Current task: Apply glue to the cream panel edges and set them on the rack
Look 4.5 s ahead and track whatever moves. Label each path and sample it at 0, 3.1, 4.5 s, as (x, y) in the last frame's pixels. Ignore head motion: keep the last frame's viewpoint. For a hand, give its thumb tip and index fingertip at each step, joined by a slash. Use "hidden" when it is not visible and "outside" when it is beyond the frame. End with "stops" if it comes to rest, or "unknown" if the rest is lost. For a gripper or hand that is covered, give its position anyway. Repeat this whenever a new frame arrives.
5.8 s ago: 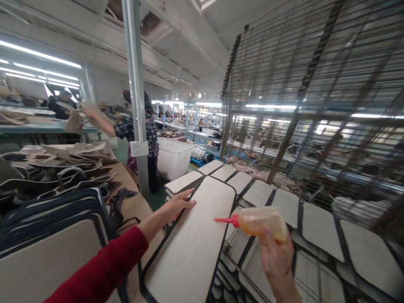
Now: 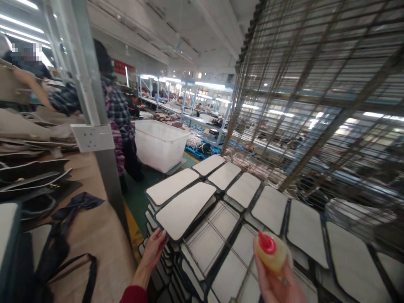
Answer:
cream panel with dark trim: (186, 209) (194, 202) (194, 202)

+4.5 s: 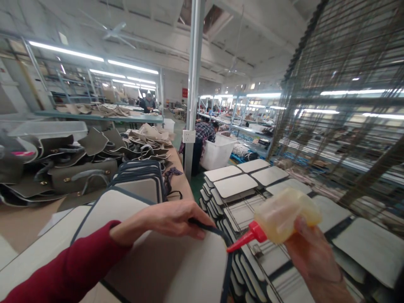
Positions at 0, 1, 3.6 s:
glue squeeze bottle with red nozzle: (282, 217) (277, 211) (272, 209)
cream panel with dark trim: (167, 261) (160, 253) (175, 234)
left hand: (207, 241)/(219, 241) (196, 218)/(203, 222) (191, 183)/(189, 185)
right hand: (294, 212)/(290, 201) (285, 212)/(286, 190) (274, 211)/(276, 202)

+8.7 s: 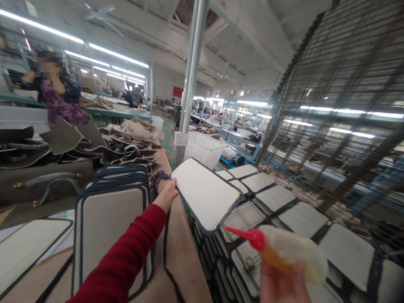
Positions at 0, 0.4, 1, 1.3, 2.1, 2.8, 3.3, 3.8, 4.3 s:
glue squeeze bottle with red nozzle: (287, 252) (242, 244) (247, 228) (235, 238) (319, 232) (338, 240) (345, 248) (347, 253) (352, 261)
cream panel with dark trim: hidden (212, 193) (229, 205) (217, 211) (199, 226) (193, 232) stops
right hand: (294, 259)/(294, 245) (259, 247)/(247, 237) (261, 227)/(251, 219) (251, 236)/(239, 227) (337, 234)/(332, 225) (357, 247)/(346, 222) (365, 258)/(355, 228) (363, 260)/(356, 236) (364, 267)/(377, 253)

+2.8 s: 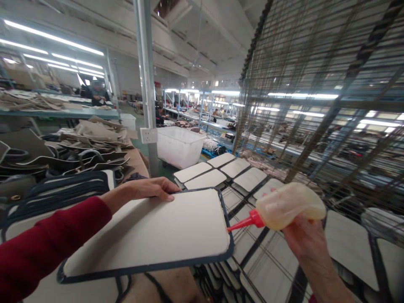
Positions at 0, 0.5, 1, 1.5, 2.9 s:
glue squeeze bottle with red nozzle: (286, 207) (290, 213) (292, 217) (295, 222) (261, 219)
cream panel with dark trim: (155, 233) (153, 234) (154, 232) (158, 234) (158, 243)
left hand: (175, 202)/(185, 205) (174, 204)/(186, 204) (173, 200)/(184, 201) (175, 199)/(184, 197) (167, 204)/(174, 203)
right hand: (297, 210)/(293, 190) (302, 218)/(298, 194) (301, 220)/(299, 200) (302, 225)/(313, 210) (261, 221)/(270, 207)

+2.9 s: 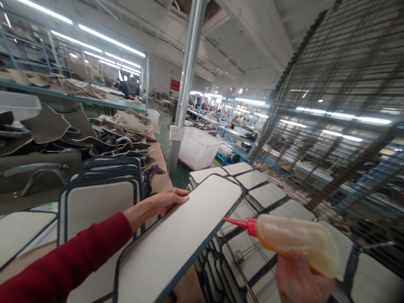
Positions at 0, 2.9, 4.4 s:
glue squeeze bottle with red nozzle: (292, 240) (268, 247) (254, 211)
cream panel with dark trim: (180, 236) (191, 205) (188, 219)
left hand: (192, 201)/(196, 201) (191, 181)/(188, 180) (194, 195)/(205, 188)
right hand: (295, 242)/(303, 230) (276, 247)/(266, 224) (250, 219)/(270, 210)

